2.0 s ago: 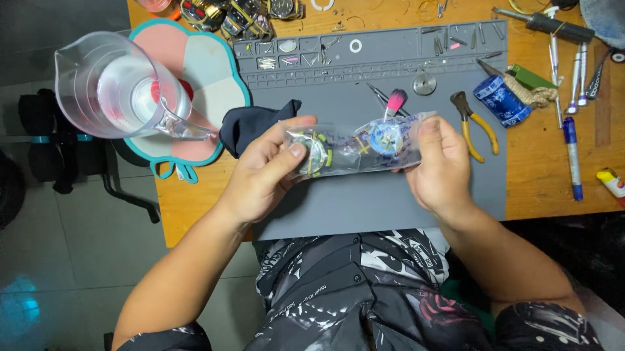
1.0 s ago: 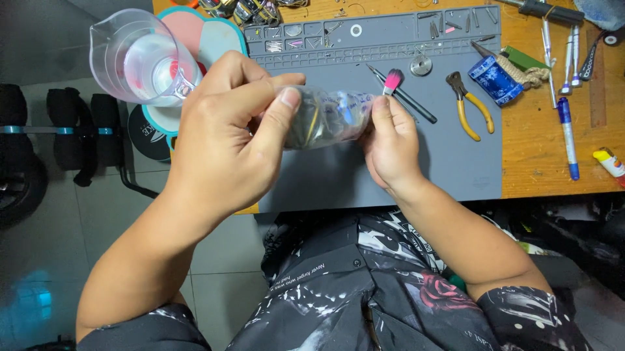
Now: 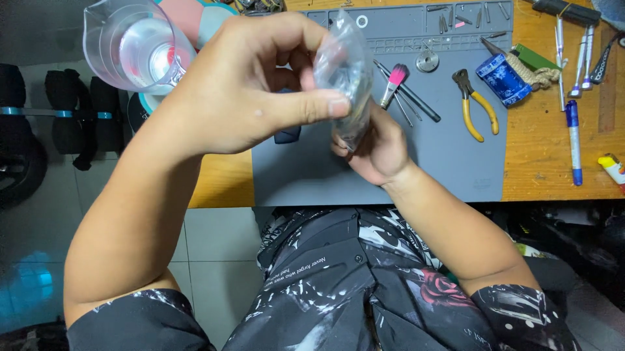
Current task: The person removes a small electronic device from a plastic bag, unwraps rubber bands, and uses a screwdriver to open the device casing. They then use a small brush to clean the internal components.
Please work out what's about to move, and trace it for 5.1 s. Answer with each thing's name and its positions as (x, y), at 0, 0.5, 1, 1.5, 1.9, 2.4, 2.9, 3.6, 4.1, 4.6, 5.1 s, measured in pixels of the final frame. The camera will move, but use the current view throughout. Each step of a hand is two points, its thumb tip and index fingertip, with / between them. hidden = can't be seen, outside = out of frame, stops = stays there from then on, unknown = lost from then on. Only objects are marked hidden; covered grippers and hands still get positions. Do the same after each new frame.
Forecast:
clear plastic bag: (346, 78) (315, 82) (267, 74) (264, 102) (305, 99) (520, 56) hidden hidden hidden hidden hidden
black and green sports watch: (350, 98) (330, 102) (316, 105) (326, 136) (333, 134) (333, 134) (337, 137) (337, 142) (343, 131) (311, 88) (317, 97)
brown and copper smartwatch body: hidden hidden (361, 117) (372, 118) (384, 110) (384, 110) (384, 110) (384, 110) (384, 110) (379, 126) (382, 94)
pink-bristled brush: (393, 87) (393, 87) (393, 87) (393, 87) (393, 87) (393, 87) (393, 87) (429, 92) (479, 90) stops
metal tweezers: (404, 107) (404, 107) (404, 107) (404, 107) (404, 107) (404, 107) (404, 107) (419, 75) (463, 73) stops
gray pen-shaped precision tool: (412, 95) (412, 95) (412, 95) (412, 95) (412, 95) (412, 95) (412, 95) (436, 61) (466, 55) stops
yellow rubber band: hidden hidden hidden (372, 118) (384, 110) (384, 110) (384, 110) (384, 110) (384, 110) (378, 126) (379, 98)
yellow rubber band: hidden hidden hidden (367, 119) (379, 114) (379, 114) (379, 114) (379, 114) (379, 114) (376, 127) (377, 92)
left hand: (344, 108)/(333, 72) (265, 50)/(280, 64) (190, 31)/outside (202, 64)/(223, 67) (257, 93)/(269, 87) (323, 93)/(329, 62) (339, 156)/(335, 114) (344, 161)/(329, 113) (357, 145)/(333, 105) (324, 106)/(297, 62) (378, 108)/(383, 70)
right hand: (367, 95)/(335, 101) (404, 86)/(357, 103) (366, 97)/(361, 119) (378, 115)/(386, 103) (384, 130)/(411, 80) (538, 44)/(556, 32) unknown

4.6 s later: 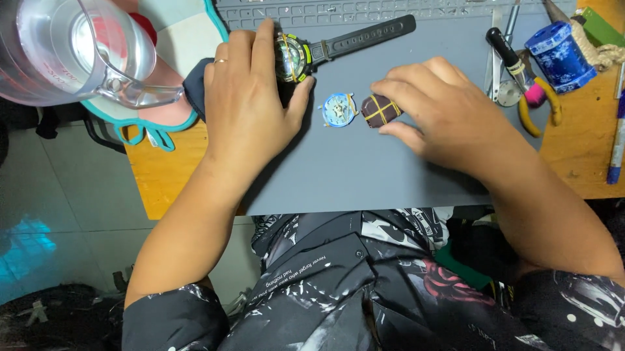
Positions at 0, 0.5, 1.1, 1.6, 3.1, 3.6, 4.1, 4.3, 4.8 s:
black and green sports watch: (292, 59) (299, 76) stops
brown and copper smartwatch body: (382, 109) (390, 78) (398, 95) (397, 104) (393, 107) (399, 108) (395, 98) (395, 101) (396, 106)
yellow rubber band: (380, 110) (387, 85) (394, 107) (393, 113) (392, 111) (398, 110) (399, 100) (397, 101) (398, 107)
yellow rubber band: (399, 83) (401, 77) (413, 84) (409, 92) (404, 101) (411, 109) (405, 100) stops
yellow rubber band: (378, 111) (384, 75) (402, 95) (403, 102) (399, 107) (402, 109) (397, 98) (399, 100) (402, 105)
left hand: (311, 83)/(269, 24) (385, 100)/(393, 42) (395, 122)/(403, 65) (396, 131)/(407, 67) (400, 133)/(406, 75) (407, 134)/(408, 85) (401, 123)/(400, 73) (402, 126)/(403, 71) (407, 134)/(405, 77)
right hand: (386, 129)/(378, 87) (385, 100)/(407, 73) (408, 103)/(414, 100) (409, 111)/(417, 109) (410, 109)/(413, 111) (421, 110)/(425, 113) (426, 94)/(431, 101) (418, 101)/(434, 82) (413, 102)/(431, 104)

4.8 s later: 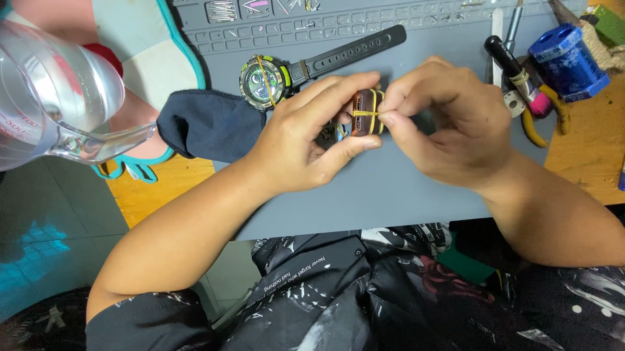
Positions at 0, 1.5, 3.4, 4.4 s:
brown and copper smartwatch body: (367, 112) (361, 102) (365, 92) (357, 122)
yellow rubber band: (369, 113) (373, 91) hidden hidden
yellow rubber band: (381, 105) (365, 95) (365, 89) (355, 127)
yellow rubber band: (373, 111) (367, 114) (371, 107) (349, 142)
left hand: (380, 142)/(374, 79) (353, 101)/(358, 55) (352, 114)/(353, 55) (358, 145)/(356, 99)
right hand: (387, 106)/(404, 110) (399, 138)/(408, 115) outside (377, 117)/(381, 114)

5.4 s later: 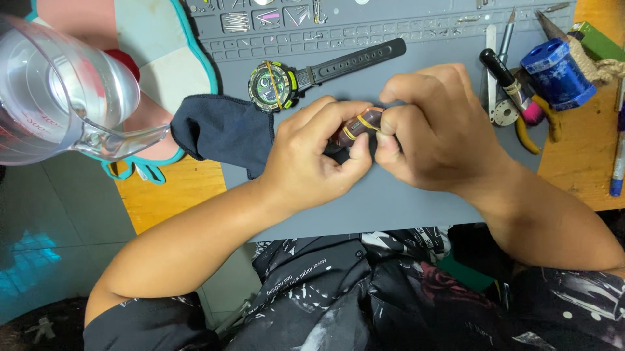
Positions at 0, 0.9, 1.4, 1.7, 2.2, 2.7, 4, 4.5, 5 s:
brown and copper smartwatch body: (359, 126) (366, 115) (374, 128) (383, 140) (362, 106) (370, 148) (352, 126) (358, 123) (365, 131)
yellow rubber band: (368, 122) (370, 115) (386, 127) (396, 133) (372, 116) (390, 133) (377, 112) (374, 139) (385, 138)
yellow rubber band: (349, 134) (352, 125) (357, 131) (367, 143) (345, 113) (358, 140) (348, 124) (348, 128) (356, 134)
left hand: (363, 135)/(370, 112) (364, 124)/(372, 95) (372, 135)/(388, 115) (377, 149)/(397, 124) (356, 116)/(368, 76) (366, 150)/(374, 96) (357, 135)/(357, 113) (358, 126)/(358, 108) (367, 137)/(372, 119)
right hand: (386, 120)/(401, 129) (385, 137)/(403, 157) (420, 120)/(425, 122) (423, 121)/(423, 121) (391, 153)/(395, 151) (423, 131)/(429, 135) (399, 108)/(399, 110) (393, 189)/(387, 170) (394, 200)/(387, 169)

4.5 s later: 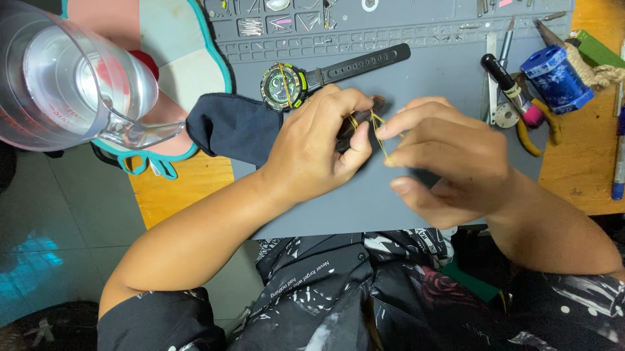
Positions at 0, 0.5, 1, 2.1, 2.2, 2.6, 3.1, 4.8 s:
brown and copper smartwatch body: (363, 117) (370, 124) (378, 122) (376, 116) (376, 117) (362, 103) (337, 136) (365, 101)
yellow rubber band: (378, 132) (388, 131) (388, 121) (393, 118) (395, 120) (437, 82) (396, 119) hidden
yellow rubber band: (353, 122) (361, 127) (364, 124) (366, 124) (368, 125) (351, 110) (335, 134) (355, 105)
left hand: (363, 120)/(363, 103) (372, 129)/(376, 113) (374, 136)/(375, 92) (377, 131)/(377, 103) (376, 131)/(378, 104) (362, 117)/(360, 88) (369, 133)/(365, 115) (347, 119)/(367, 73)
right hand: (396, 178)/(390, 162) (397, 190)/(390, 161) (421, 119)/(434, 105) (406, 116)/(409, 117) (408, 113)/(411, 115) (447, 91)/(450, 92) (403, 119)/(431, 106) unknown

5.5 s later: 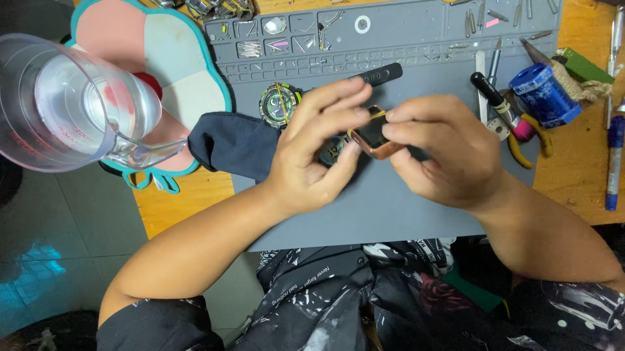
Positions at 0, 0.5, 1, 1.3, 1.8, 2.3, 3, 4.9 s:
brown and copper smartwatch body: (378, 134) (369, 131) (371, 136) (370, 138) (371, 138) (363, 147) (361, 125) (363, 110)
yellow rubber band: (374, 119) (369, 128) (367, 146) (367, 148) (369, 146) (363, 149) (365, 118) hidden
left hand: (354, 140)/(362, 114) (358, 156)/(366, 88) (364, 166)/(381, 102) (365, 166)/(382, 104) (370, 160)/(386, 106) (369, 154)/(385, 112) (362, 131)/(371, 114) (357, 123)/(373, 87)
right hand: (385, 129)/(393, 132) (386, 152)/(395, 134) (382, 139)/(389, 145) (384, 136)/(390, 143) (389, 138)/(400, 145) (382, 153)/(386, 151) (434, 113)/(394, 122) unknown

